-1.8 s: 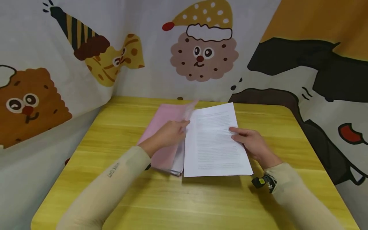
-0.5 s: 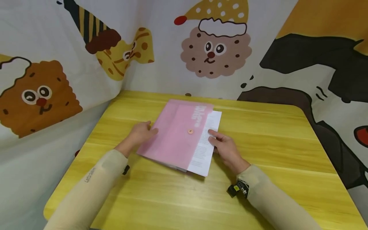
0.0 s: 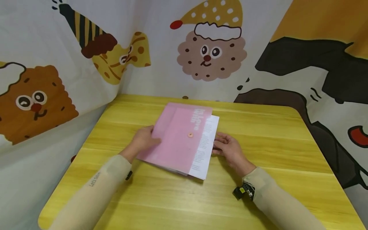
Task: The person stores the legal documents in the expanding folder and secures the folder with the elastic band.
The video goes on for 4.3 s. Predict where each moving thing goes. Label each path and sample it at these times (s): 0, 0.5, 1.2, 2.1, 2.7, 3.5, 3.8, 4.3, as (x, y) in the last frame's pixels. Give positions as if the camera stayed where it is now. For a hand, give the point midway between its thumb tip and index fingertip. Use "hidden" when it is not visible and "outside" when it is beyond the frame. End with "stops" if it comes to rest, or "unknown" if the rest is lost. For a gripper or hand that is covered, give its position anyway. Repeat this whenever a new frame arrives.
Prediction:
pink expanding folder: (176, 137) (193, 140) (195, 142) (197, 139) stops
left hand: (158, 133) (172, 138) (191, 140) (205, 141) stops
right hand: (217, 138) (220, 135) (236, 135) (244, 132) (239, 130) (239, 130) (239, 130) (236, 128)

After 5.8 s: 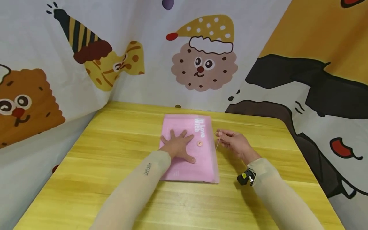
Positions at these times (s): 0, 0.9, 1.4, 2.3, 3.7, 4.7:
thin elastic band: (218, 141) (203, 144) (201, 143) (201, 145) (206, 145) (209, 145)
right hand: (219, 132) (203, 143) (202, 145) (201, 145) (209, 145) unknown

